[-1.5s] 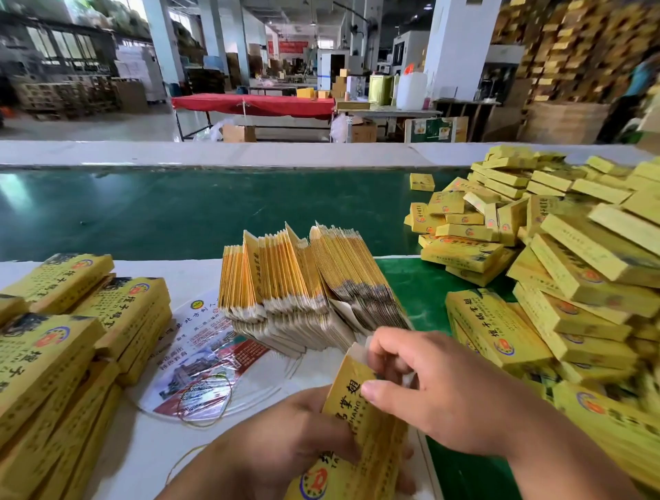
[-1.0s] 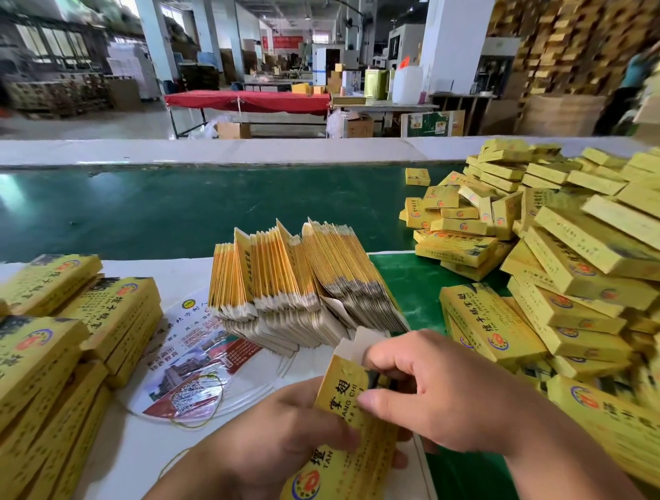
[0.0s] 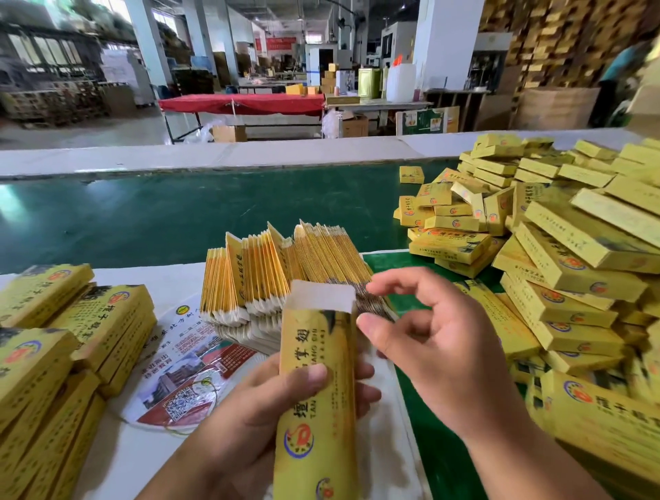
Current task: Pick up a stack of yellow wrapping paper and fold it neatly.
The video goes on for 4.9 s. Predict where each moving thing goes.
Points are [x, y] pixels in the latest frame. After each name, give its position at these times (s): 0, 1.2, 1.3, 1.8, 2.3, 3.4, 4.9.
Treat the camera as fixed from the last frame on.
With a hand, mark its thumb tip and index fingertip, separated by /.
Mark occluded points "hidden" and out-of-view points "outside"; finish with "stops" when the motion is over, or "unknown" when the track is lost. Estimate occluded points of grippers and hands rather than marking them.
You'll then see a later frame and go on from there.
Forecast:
yellow printed paper box: [318, 397] [314, 385] [323, 389] [335, 374] [336, 403] [329, 415] [319, 427]
left hand: [336, 410]/[363, 370] [273, 317]/[308, 327] [283, 322]/[314, 333] [317, 345]/[341, 331] [333, 361]/[316, 305] [331, 360]/[318, 322] [320, 334]/[316, 348]
right hand: [364, 326]/[369, 293] [334, 330]/[346, 378] [342, 323]/[345, 367] [346, 326]/[350, 290] [355, 329]/[374, 362] [340, 341]/[325, 314] [335, 348]/[311, 328]

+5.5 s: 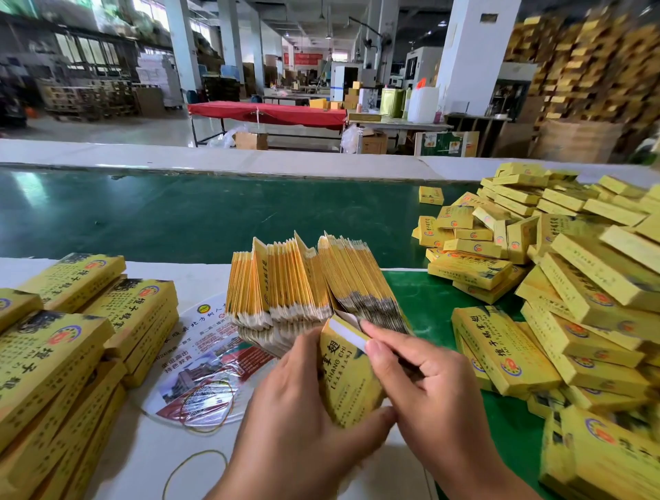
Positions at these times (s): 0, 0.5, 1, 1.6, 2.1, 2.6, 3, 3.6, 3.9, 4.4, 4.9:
yellow printed paper box: [349, 381] [352, 376] [343, 373] [386, 409] [372, 379] [370, 379] [362, 381] [368, 383] [366, 391] [371, 401] [377, 380]
left hand: [397, 415]/[350, 341] [375, 418]/[342, 318] [370, 409]/[317, 297] [368, 394]/[374, 323] [362, 394]/[340, 377] [358, 378]/[346, 326] [367, 382]/[357, 364] [356, 366]/[347, 299] [350, 363]/[359, 354] [364, 367]/[357, 326] [402, 443]/[373, 343]
right hand: [372, 343]/[363, 317] [369, 347]/[353, 348] [344, 368]/[340, 321] [384, 331]/[388, 356] [413, 323]/[390, 333] [400, 372]/[416, 336] [396, 369]/[395, 356] [392, 368]/[410, 304] [393, 376]/[391, 350] [394, 364]/[398, 360] [403, 346]/[398, 356]

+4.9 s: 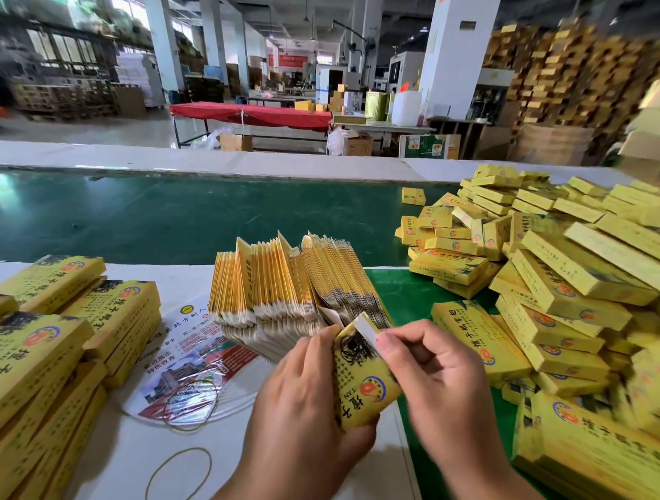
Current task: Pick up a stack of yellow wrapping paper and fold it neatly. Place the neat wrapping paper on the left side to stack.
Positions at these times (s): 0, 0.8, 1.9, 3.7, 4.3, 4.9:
yellow printed paper box: [361, 376] [333, 374] [333, 379] [43, 264] stops
left hand: [381, 432]/[353, 337] [358, 402]/[325, 314] [244, 467]/[246, 432] unknown
right hand: [381, 338]/[377, 348] [343, 371]/[337, 334] unknown

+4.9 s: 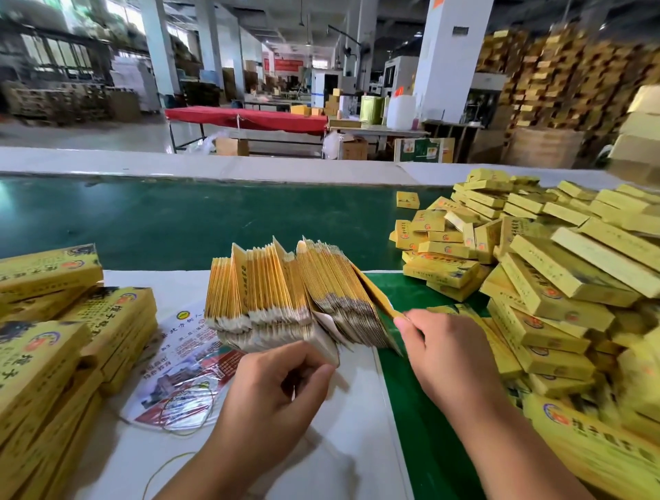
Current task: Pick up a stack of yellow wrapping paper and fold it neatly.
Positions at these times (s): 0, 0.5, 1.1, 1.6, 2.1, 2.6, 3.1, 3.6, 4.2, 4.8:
yellow printed paper box: [373, 292] [378, 302] [320, 386] [335, 401] [342, 407] [356, 442] [354, 441] [329, 424] [330, 402] [322, 376]
left hand: [331, 367]/[328, 385] [285, 321]/[325, 339] [360, 408]/[356, 423] [346, 388]/[347, 374] [336, 347]/[339, 394] [354, 380]/[338, 422] [344, 361]/[363, 408] unknown
right hand: [398, 317]/[418, 346] [460, 290]/[443, 290] [374, 324]/[375, 303] [357, 351]/[366, 280] [334, 381]/[343, 341] [358, 389]/[383, 378] [354, 384]/[384, 386] [356, 379]/[370, 379] [344, 376]/[344, 336] [334, 374]/[318, 355]

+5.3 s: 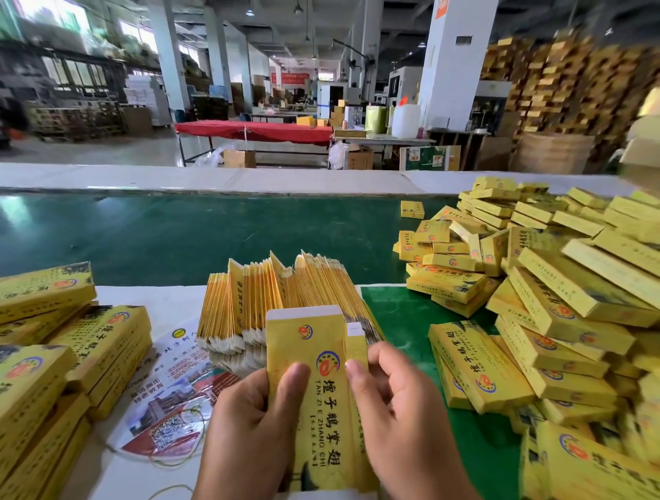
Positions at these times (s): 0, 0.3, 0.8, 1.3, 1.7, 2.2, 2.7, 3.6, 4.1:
yellow printed paper box: [322, 407] [318, 408] [317, 419] [307, 435] [339, 450] [351, 468] [318, 464] [323, 472] [314, 467]
left hand: [302, 370]/[320, 376] [282, 364]/[318, 375] [337, 402]/[349, 378] [322, 417]/[353, 375] [343, 419]/[305, 343] [337, 410]/[321, 415] [318, 396]/[316, 364] [332, 388]/[335, 395] [328, 413]/[333, 430]
right hand: [348, 361]/[361, 392] [346, 353]/[363, 395] [331, 373]/[313, 360] [336, 400]/[337, 367] [356, 364]/[371, 407] [357, 366]/[379, 409] [343, 394]/[327, 352] [339, 374]/[331, 385] [343, 381]/[326, 380]

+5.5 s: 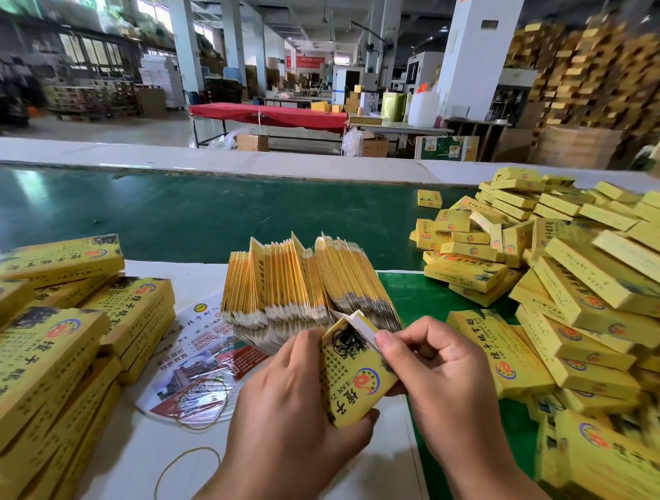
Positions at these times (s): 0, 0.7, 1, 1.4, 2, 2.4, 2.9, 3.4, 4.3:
yellow printed paper box: [354, 376] [340, 383] [339, 385] [370, 354] [311, 326] [285, 342] [348, 406] [354, 403] [386, 427]
left hand: [386, 430]/[341, 350] [368, 410]/[340, 353] [364, 407]/[332, 339] [374, 466]/[356, 311] [304, 322]/[298, 304] [323, 359]/[343, 324] [369, 423]/[387, 380] [339, 377]/[327, 321] [362, 392]/[362, 338]
right hand: [383, 337]/[386, 356] [349, 357]/[342, 338] [342, 376]/[328, 350] [415, 323]/[409, 336] [363, 374]/[360, 338] [322, 410]/[316, 349] [373, 372]/[373, 355] [373, 361]/[378, 365] [391, 350]/[385, 356]

